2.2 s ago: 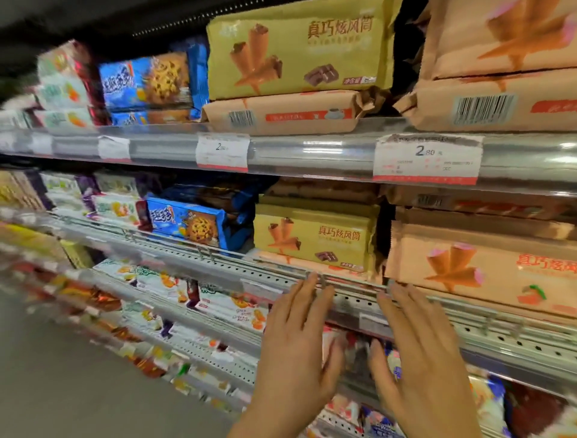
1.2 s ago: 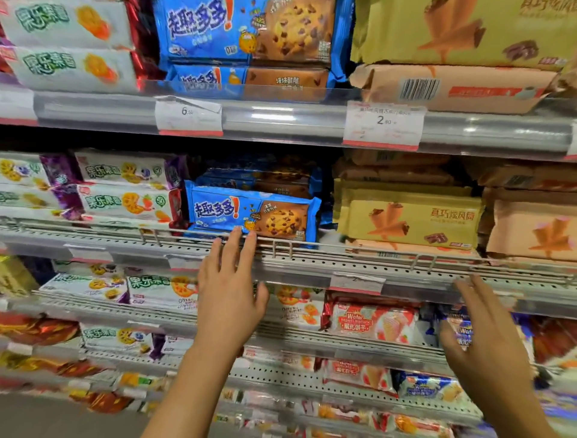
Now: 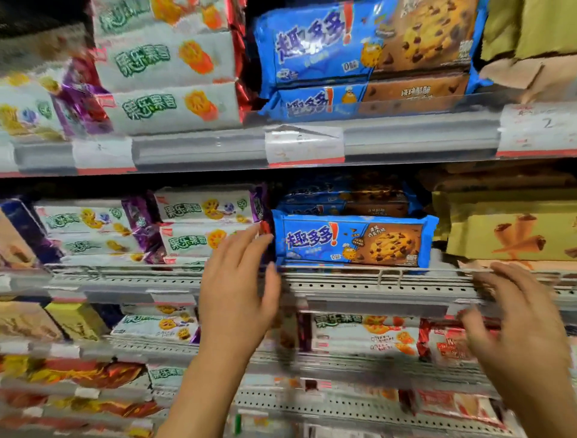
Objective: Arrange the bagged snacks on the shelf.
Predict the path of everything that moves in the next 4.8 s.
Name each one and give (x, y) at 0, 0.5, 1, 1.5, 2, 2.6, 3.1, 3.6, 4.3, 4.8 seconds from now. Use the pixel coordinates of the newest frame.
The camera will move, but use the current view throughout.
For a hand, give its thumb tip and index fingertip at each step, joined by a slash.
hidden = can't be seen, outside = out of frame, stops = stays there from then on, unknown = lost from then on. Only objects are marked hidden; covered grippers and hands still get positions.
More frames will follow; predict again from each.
purple-edged blueberry biscuit pack: (209, 205) (209, 205) (205, 206) (176, 216) (116, 177) (68, 126) (83, 123) (52, 127) outside (35, 52)
red-edged strawberry biscuit pack: (41, 47) (41, 47) (41, 47) (41, 47) (41, 47) (57, 45) (41, 35) outside outside outside
left hand: (268, 264)/(265, 237) (206, 271)/(201, 238) (203, 275)/(202, 238) (203, 270)/(198, 250) (8, 195)/(28, 182) (38, 48)/(49, 21) (44, 56)/(30, 14) outside outside outside
right hand: (474, 308)/(479, 277) (300, 260)/(313, 235) (240, 223)/(244, 199) (225, 229)/(212, 201) (166, 188)/(161, 162) (118, 141)/(89, 114) (126, 133)/(106, 117) (99, 134)/(71, 118) outside (42, 28)/(56, 34)

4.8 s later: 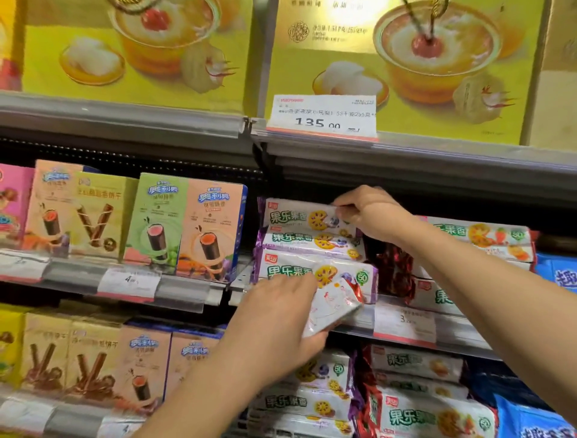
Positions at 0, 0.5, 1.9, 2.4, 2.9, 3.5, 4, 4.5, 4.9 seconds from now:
red-edged strawberry biscuit pack: (328, 305) (334, 303) (330, 302) (329, 303) (329, 302) (328, 303) (328, 303) (343, 327) (456, 429)
left hand: (332, 326)/(314, 298) (342, 323)/(320, 296) (338, 324)/(318, 293) (341, 325)/(317, 295) (338, 324)/(317, 293) (339, 322)/(316, 293) (338, 329)/(315, 296) (348, 358)/(330, 317) outside/(441, 416)
right hand: (340, 211)/(332, 212) (342, 211)/(330, 212) (330, 229)/(327, 229) (334, 230)/(326, 228) (334, 217)/(324, 208) (324, 229)/(328, 221) (334, 215)/(327, 217) (411, 349)/(405, 332) outside/(478, 408)

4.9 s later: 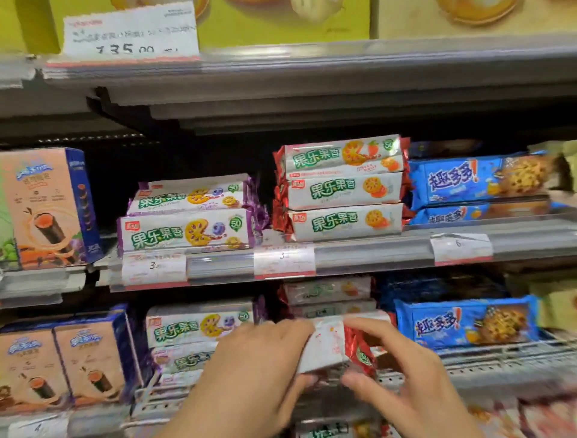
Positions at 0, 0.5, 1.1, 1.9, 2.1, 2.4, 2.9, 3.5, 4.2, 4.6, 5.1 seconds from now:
red-edged strawberry biscuit pack: (329, 345) (368, 359) (334, 301) (334, 300) (334, 298) (334, 298) (334, 298) hidden hidden hidden hidden
left hand: (315, 383)/(314, 338) (311, 372)/(294, 355) (317, 323)/(296, 306) (320, 338)/(298, 312) (325, 364)/(313, 332) outside outside outside outside outside outside
right hand: (339, 381)/(341, 322) (420, 363)/(423, 354) (383, 294)/(389, 301) (393, 316)/(395, 296) (408, 363)/(400, 348) outside outside outside outside outside outside

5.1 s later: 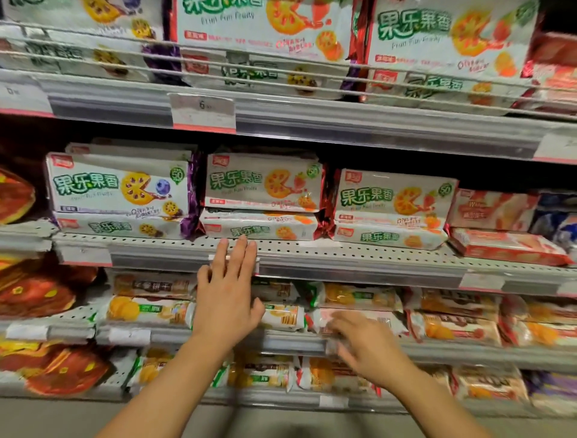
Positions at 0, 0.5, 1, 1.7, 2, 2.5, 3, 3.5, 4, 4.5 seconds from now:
green-edged breakfast biscuit pack: (358, 296) (346, 298) (319, 332) (205, 352) (153, 380) (118, 397) (150, 393) (165, 388) (167, 389) (191, 385)
red-edged breakfast biscuit pack: (151, 284) (151, 284) (151, 284) (151, 284) (151, 284) (144, 289) (152, 282) (159, 288) (296, 281) (317, 276)
left hand: (258, 303)/(247, 245) (258, 302)/(247, 245) (261, 295)/(250, 241) (198, 376)/(192, 370) (172, 375)/(170, 365) (114, 389)/(111, 380) (141, 385)/(139, 381) (155, 381)/(156, 373) (159, 382)/(162, 372) (181, 379)/(184, 371)
right hand: (337, 341)/(327, 325) (359, 311)/(355, 304) (320, 359)/(330, 321) (203, 383)/(223, 345) (165, 409)/(183, 364) (162, 301)/(168, 274) (173, 297)/(175, 269) (179, 305)/(181, 277) (303, 306)/(314, 282) (308, 300)/(322, 283)

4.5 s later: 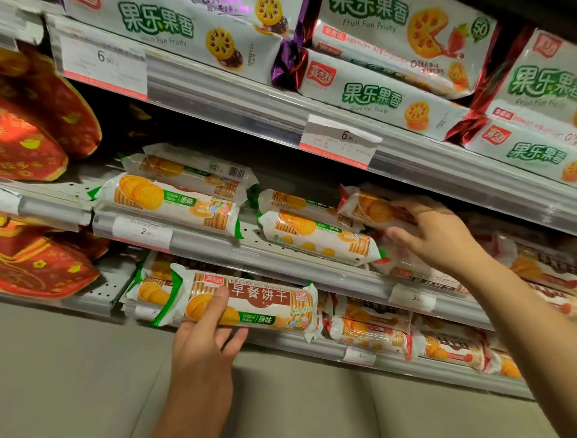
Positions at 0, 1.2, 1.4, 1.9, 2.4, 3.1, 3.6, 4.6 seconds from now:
green-edged breakfast biscuit pack: (243, 303) (252, 311) (256, 312) (252, 311) (200, 302) (161, 301) (171, 301) (201, 189)
red-edged breakfast biscuit pack: (386, 211) (408, 216) (430, 237) stops
left hand: (228, 293)/(220, 288) (240, 297)/(224, 291) (245, 298)/(230, 296) (236, 299)/(220, 298) (183, 287)/(172, 288) (129, 281)/(133, 285) (142, 284)/(144, 286) (212, 267)/(193, 230)
right hand: (390, 231)/(402, 216) (386, 229)/(388, 202) (328, 216)/(325, 197) (299, 211)/(300, 207) (260, 243)/(257, 236) (197, 152)/(208, 135) (195, 164)/(208, 158) (226, 230)/(240, 184)

